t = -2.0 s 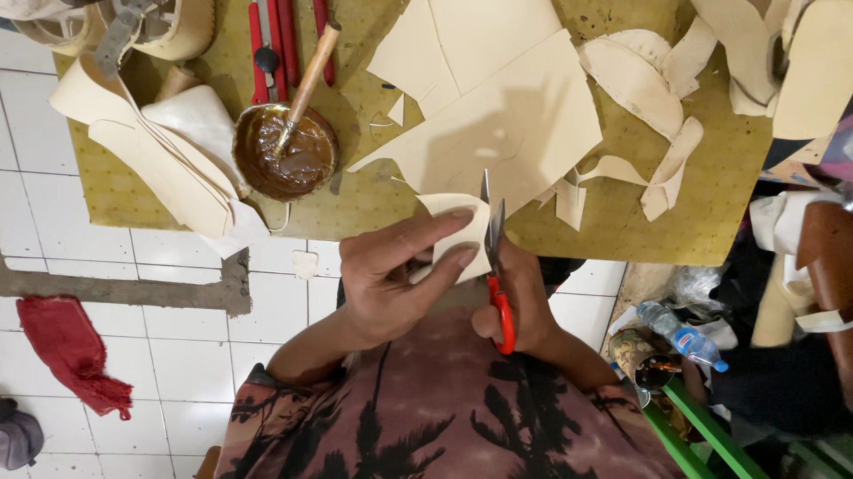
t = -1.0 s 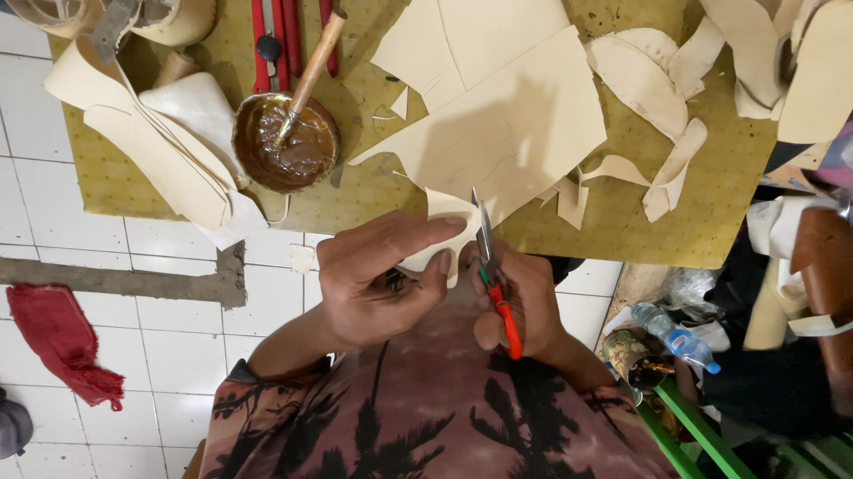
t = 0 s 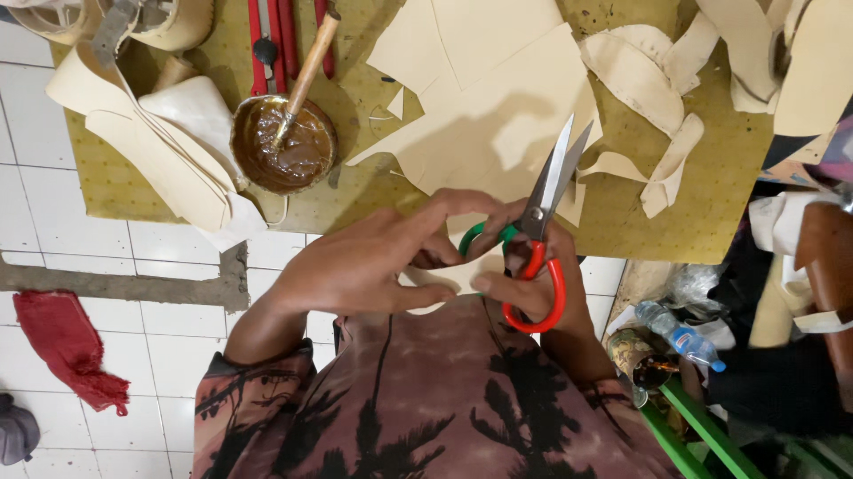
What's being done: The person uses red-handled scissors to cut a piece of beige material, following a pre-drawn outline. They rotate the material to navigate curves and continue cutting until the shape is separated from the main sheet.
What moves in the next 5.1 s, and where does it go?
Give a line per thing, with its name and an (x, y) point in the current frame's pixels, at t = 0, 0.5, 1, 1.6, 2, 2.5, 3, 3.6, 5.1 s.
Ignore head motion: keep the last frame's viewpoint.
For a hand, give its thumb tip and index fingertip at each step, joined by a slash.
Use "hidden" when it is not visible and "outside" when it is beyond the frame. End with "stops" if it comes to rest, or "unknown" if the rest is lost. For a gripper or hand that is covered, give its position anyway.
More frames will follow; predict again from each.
red and green handled scissors: (536, 224) (588, 213) (505, 264) (493, 269) (499, 270) (494, 273) (499, 270) (515, 275) (512, 275)
small beige leather piece: (457, 273) (495, 200) (429, 157) (415, 127) (448, 152) (437, 152) (452, 170) (477, 194) (475, 214)
left hand: (456, 301)/(494, 215) (485, 259)/(456, 161) (453, 204)/(432, 151) (450, 209)/(423, 137) (475, 229)/(445, 162) (469, 232)/(433, 165) (478, 239)/(446, 183) (494, 257)/(472, 213) (462, 251)/(474, 222)
right hand: (472, 286)/(491, 241) (514, 238)/(543, 213) (495, 337)/(475, 258) (469, 313)/(478, 284) (493, 342)/(474, 266) (490, 347)/(483, 291) (488, 337)/(488, 284) (498, 323)/(501, 282) (519, 350)/(486, 278)

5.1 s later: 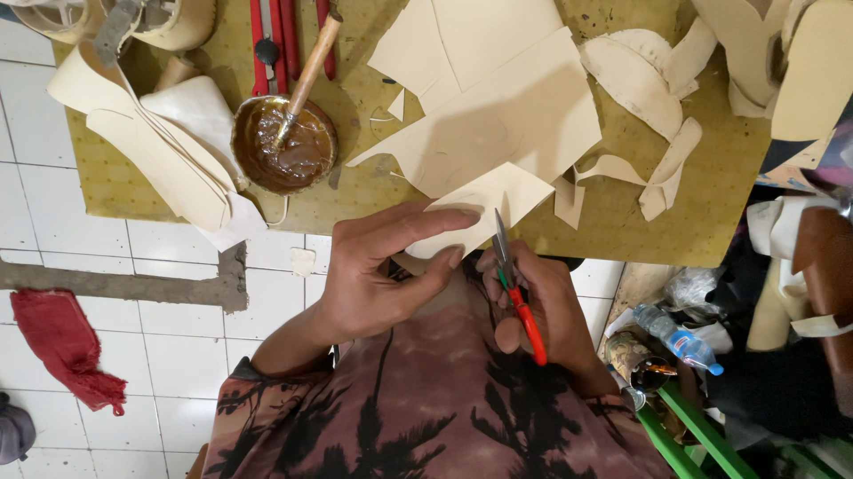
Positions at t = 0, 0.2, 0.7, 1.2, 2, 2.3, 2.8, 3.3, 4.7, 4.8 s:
red and green handled scissors: (509, 277) (507, 273) (506, 270) (505, 270) (487, 294) (481, 295) (481, 297) (548, 238) (782, 72) (710, 70)
small beige leather piece: (473, 216) (466, 216) (442, 233) (437, 244) (385, 267) (386, 267) (384, 268) (77, 175) (152, 169) (152, 169)
large beige sheet with drawn outlines: (500, 125) (500, 125) (500, 125) (500, 125) (500, 125) (500, 125) (500, 125) (500, 125) (551, 116) (520, 156)
left hand: (459, 253)/(472, 224) (458, 252)/(470, 225) (448, 264)/(454, 261) (439, 277)/(461, 260) (378, 291)/(424, 283) (381, 288)/(428, 279) (378, 290)/(424, 281) (88, 194)/(37, 153) (503, 175)/(432, 33) (490, 179)/(504, 127)
right hand: (516, 352)/(484, 280) (480, 321)/(488, 284) (480, 325)/(492, 291) (516, 337)/(479, 283) (519, 368)/(474, 308) (478, 358)/(472, 310) (463, 350)/(475, 320) (533, 262)/(529, 250) (669, 72)/(770, 34) (636, 85)/(702, 50)

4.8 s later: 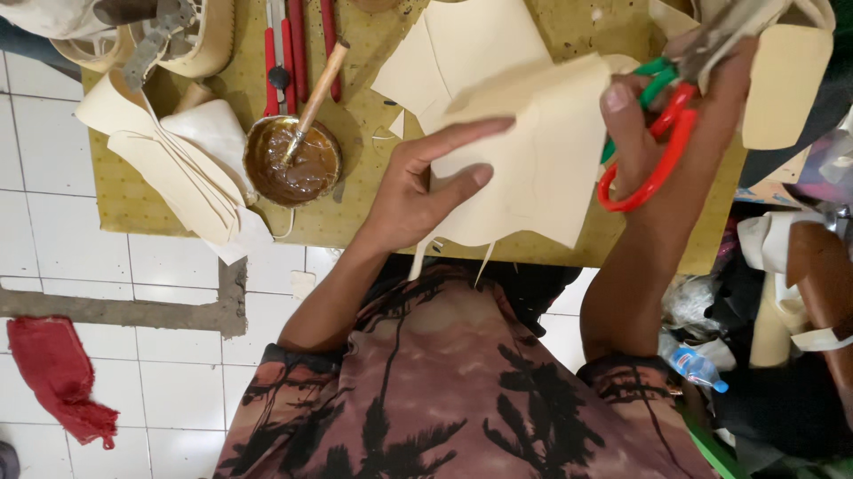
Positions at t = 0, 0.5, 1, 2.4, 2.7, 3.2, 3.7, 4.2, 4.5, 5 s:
red and green handled scissors: (686, 69) (514, 277) (531, 270) (524, 289) (521, 288) (523, 285) (526, 283) (532, 281) (539, 279) (531, 281)
large beige sheet with drawn outlines: (520, 160) (450, 110) (456, 151) (461, 160) (459, 156) (470, 156) (468, 155) (484, 161) (495, 171) (490, 168)
left hand: (492, 179)/(504, 130) (456, 177)/(413, 111) (457, 215)/(417, 150) (451, 233)/(444, 146) (448, 231)/(443, 142) (452, 229)/(460, 146) (467, 240)/(462, 158) (481, 252)/(468, 174) (488, 259)/(480, 182) (472, 261)/(477, 177)
right hand: (623, 85)/(678, 53) (519, 339)/(491, 279) (527, 334)/(497, 275) (533, 350)/(502, 300) (528, 348)/(505, 306) (528, 348)/(501, 298) (530, 344)/(505, 300) (543, 341)/(515, 316) (549, 336)/(519, 321) (540, 342)/(520, 318)

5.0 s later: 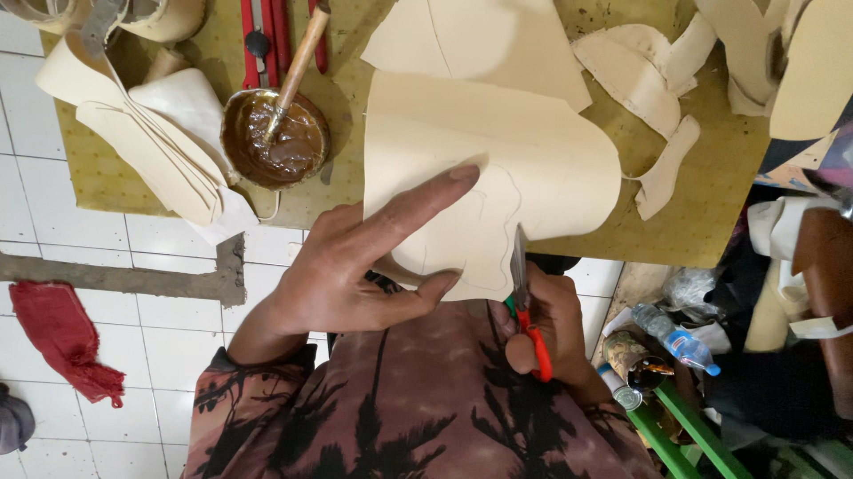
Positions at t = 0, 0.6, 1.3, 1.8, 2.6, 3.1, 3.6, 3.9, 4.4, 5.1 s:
red and green handled scissors: (521, 293) (519, 287) (525, 291) (529, 295) (530, 290) (531, 291) (524, 298) (520, 301) (522, 308) (534, 280)
large beige sheet with drawn outlines: (480, 173) (462, 150) (469, 161) (480, 169) (503, 183) (500, 190) (503, 193) (497, 208) (509, 236) (527, 212)
left hand: (457, 273)/(462, 190) (464, 264)/(458, 197) (485, 278)/(472, 213) (491, 289)/(481, 223) (465, 286)/(476, 208) (439, 292)/(496, 217) (459, 277)/(494, 199) (444, 280)/(504, 205) (438, 299)/(529, 221) (492, 231)/(500, 77)
right hand: (524, 365)/(509, 326) (519, 361)/(494, 300) (524, 369)/(505, 328) (537, 371)/(496, 313) (543, 373)/(515, 323) (537, 370)/(504, 300) (529, 372)/(502, 306) (527, 382)/(497, 309) (528, 383)/(493, 302) (526, 336)/(493, 286)

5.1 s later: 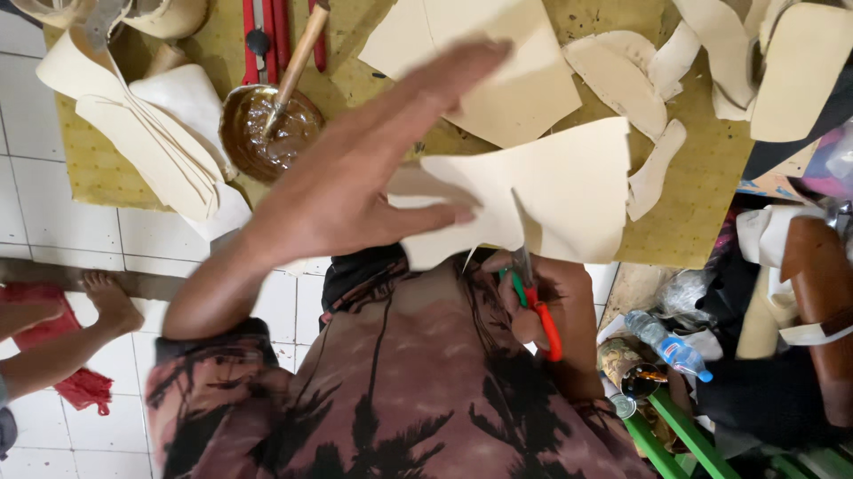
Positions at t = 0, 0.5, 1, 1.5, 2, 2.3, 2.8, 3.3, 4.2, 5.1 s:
red and green handled scissors: (528, 273) (532, 258) (518, 281) (524, 277) (524, 275) (519, 278) (521, 283) stops
large beige sheet with drawn outlines: (520, 197) (510, 169) (476, 148) (481, 148) (434, 169) (411, 161) (407, 158) (415, 160) (431, 142) (442, 168)
left hand: (487, 219)/(494, 66) (465, 216)/(492, 248) (437, 195)/(481, 168) (478, 210)/(476, 158) (485, 251)/(470, 189) (472, 254)/(464, 191) (436, 239)/(477, 234) (462, 271)/(456, 205) (467, 233)/(427, 135) (477, 235)/(451, 168)
right hand: (520, 328)/(489, 280) (528, 334)/(484, 269) (509, 343)/(483, 289) (516, 333)/(492, 283) (511, 336)/(487, 278) (504, 334)/(490, 283) (504, 344)/(493, 286) (511, 348)/(496, 286) (517, 354)/(491, 294) (517, 352)/(507, 322)

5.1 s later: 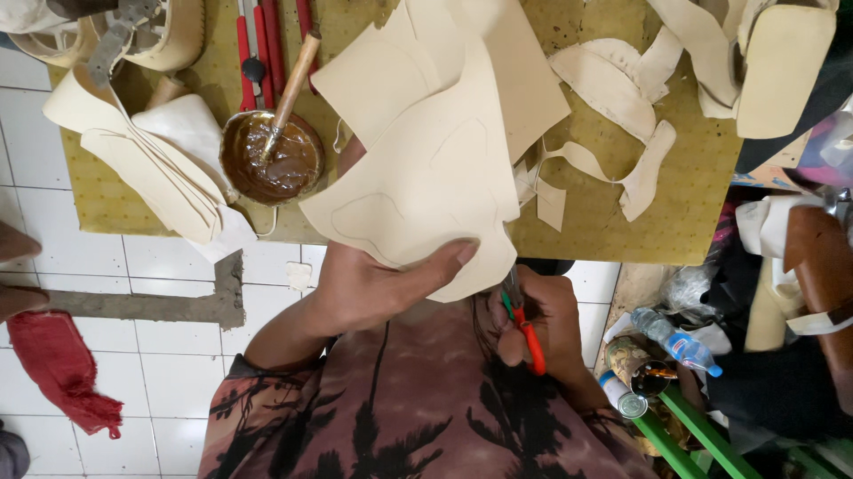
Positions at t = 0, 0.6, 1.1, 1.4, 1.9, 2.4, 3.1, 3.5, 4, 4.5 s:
red and green handled scissors: (516, 297) (521, 295) (514, 298) (514, 296) (515, 295) (519, 295) (531, 290) (525, 283) (527, 277) (510, 246)
large beige sheet with drawn outlines: (433, 184) (449, 205) (431, 201) (437, 204) (447, 217) (458, 225) (472, 227) (456, 213) (438, 177) (447, 120)
left hand: (471, 248)/(442, 184) (483, 274)/(433, 171) (460, 250)/(406, 139) (460, 258)/(421, 150) (469, 271)/(415, 153) (486, 279)/(424, 161) (498, 284)/(446, 162) (471, 262)/(410, 155) (432, 222)/(354, 108) (313, 157)/(383, 108)
right hand: (516, 362)/(507, 331) (501, 340)/(505, 331) (511, 369)/(507, 334) (513, 368)/(508, 331) (514, 366)/(483, 301) (496, 328)/(502, 330) (532, 363)/(500, 325) (520, 352)/(503, 322) (514, 328)/(493, 285) (511, 291)/(473, 264)

